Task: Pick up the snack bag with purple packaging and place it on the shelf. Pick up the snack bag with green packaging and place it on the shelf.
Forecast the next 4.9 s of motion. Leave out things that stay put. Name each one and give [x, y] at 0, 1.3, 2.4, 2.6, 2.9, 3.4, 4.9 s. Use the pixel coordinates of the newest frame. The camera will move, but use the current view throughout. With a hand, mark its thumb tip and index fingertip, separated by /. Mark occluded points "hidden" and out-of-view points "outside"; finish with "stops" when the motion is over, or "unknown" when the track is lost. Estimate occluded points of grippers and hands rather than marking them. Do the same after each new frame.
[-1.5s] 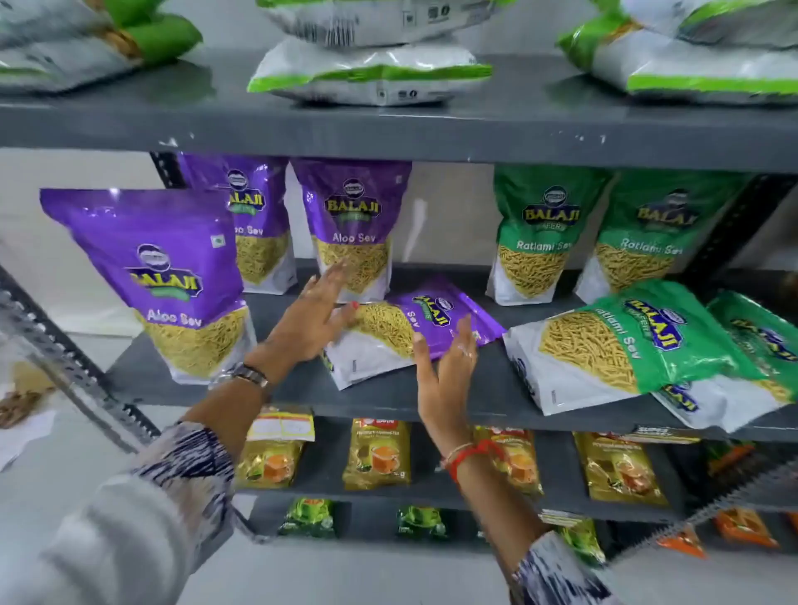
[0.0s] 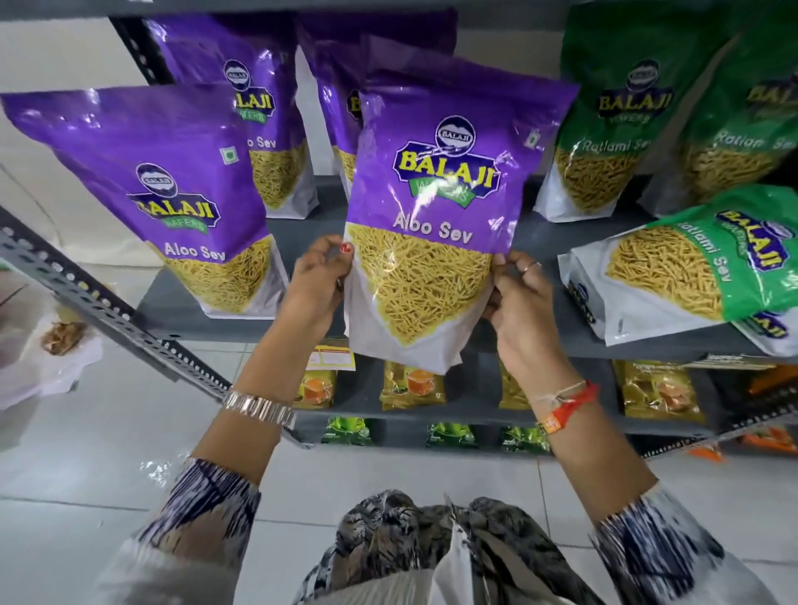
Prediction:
green Balaji Ratlami Sev bag: [692, 268] [692, 268] [717, 256] [757, 252] [740, 219] [649, 217] [672, 209]
green Balaji Ratlami Sev bag: [773, 331] [773, 331] [773, 331] [773, 331] [773, 331] [773, 331] outside
left hand: [349, 252]/[354, 250] [423, 301]/[412, 290] [621, 251]/[629, 253] [631, 268]/[649, 272] [610, 255]/[634, 258] [549, 251]/[569, 251] [776, 253]/[746, 260]
right hand: [496, 258]/[493, 258] [605, 280]/[620, 263] outside/[797, 301] outside outside [715, 232]/[725, 228] outside

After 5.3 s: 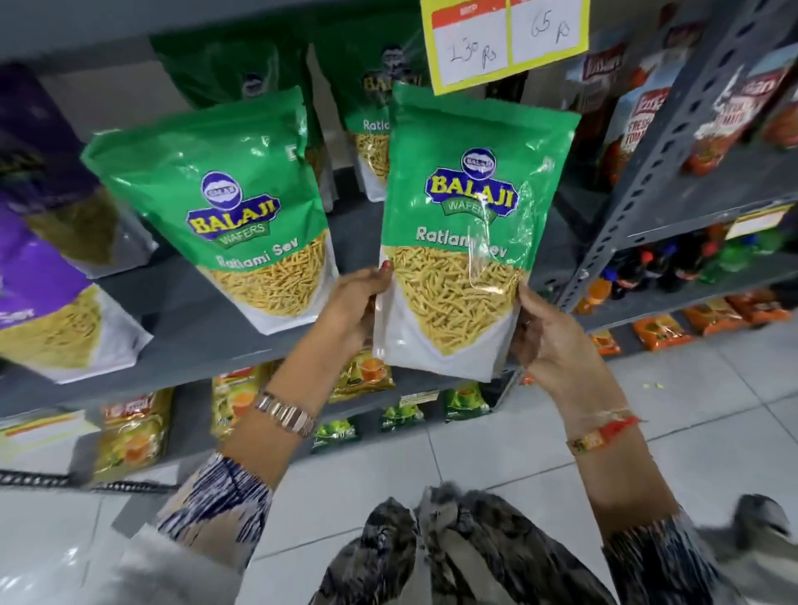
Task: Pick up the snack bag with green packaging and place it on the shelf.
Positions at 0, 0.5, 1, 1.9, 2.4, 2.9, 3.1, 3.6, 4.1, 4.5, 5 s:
green Balaji Ratlami Sev bag: [237, 218] [237, 218] [237, 218] [237, 218] [237, 218] [237, 218] [237, 218] [243, 225] [262, 220] stops
green Balaji Ratlami Sev bag: [464, 237] [429, 196] [418, 183] [402, 191] [398, 191] [413, 185] [416, 182] [416, 182] [416, 182] [416, 184] [432, 177]
left hand: [391, 277]/[392, 285] [369, 270]/[366, 276] [369, 239]/[378, 229] [352, 233]/[357, 223] [348, 233]/[351, 232] [359, 231]/[363, 227] [341, 253]/[347, 243] [191, 266]/[214, 253] [223, 274]/[210, 267] [382, 257]/[346, 236] [409, 252]/[380, 232]
right hand: [513, 287]/[497, 289] [493, 249]/[480, 242] [469, 216]/[458, 203] [459, 218]/[444, 211] [457, 218]/[439, 216] [469, 212]/[455, 209] [483, 231]/[481, 221] [314, 269]/[341, 246] [333, 277]/[337, 254] [464, 214]/[487, 202] [481, 213]/[479, 208]

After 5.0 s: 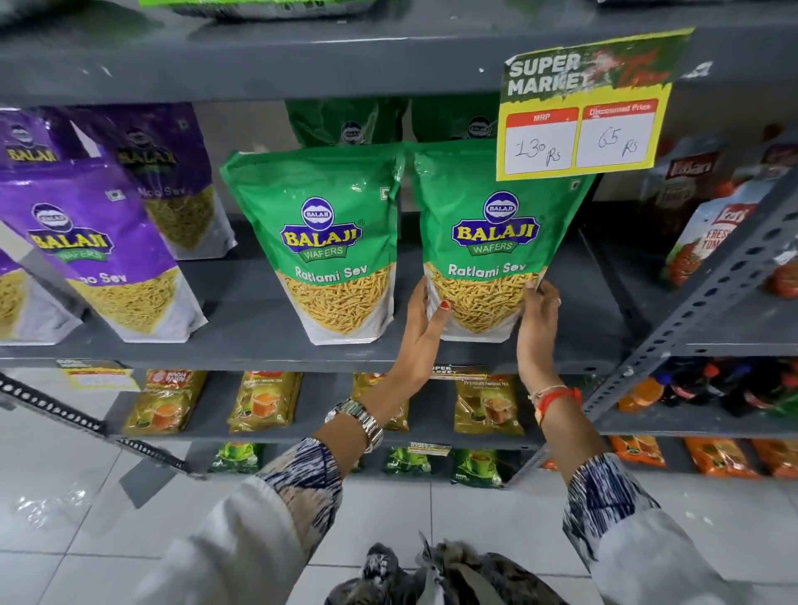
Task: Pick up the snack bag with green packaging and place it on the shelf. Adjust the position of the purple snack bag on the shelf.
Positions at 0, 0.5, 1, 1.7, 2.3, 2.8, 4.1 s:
purple Balaji Aloo Sev bag: [100, 253] [100, 253] [100, 253] [100, 253] [100, 253] [111, 251] [126, 249]
green Balaji Ratlami Sev bag: [324, 243] [324, 243] [329, 245] [344, 251] stops
purple Balaji Aloo Sev bag: [25, 302] [25, 302] [25, 302] [25, 302] [25, 302] [25, 302] outside
left hand: [450, 305]/[428, 280] [362, 318]/[365, 300] [287, 274]/[294, 266] [273, 287]/[279, 277] [68, 303]/[58, 293] [72, 292]/[104, 287] outside
right hand: [530, 285]/[529, 280] [515, 317]/[523, 303] [372, 288]/[397, 281] [374, 329]/[382, 315] [163, 295]/[204, 280] [131, 287]/[157, 275] [2, 313]/[56, 292]

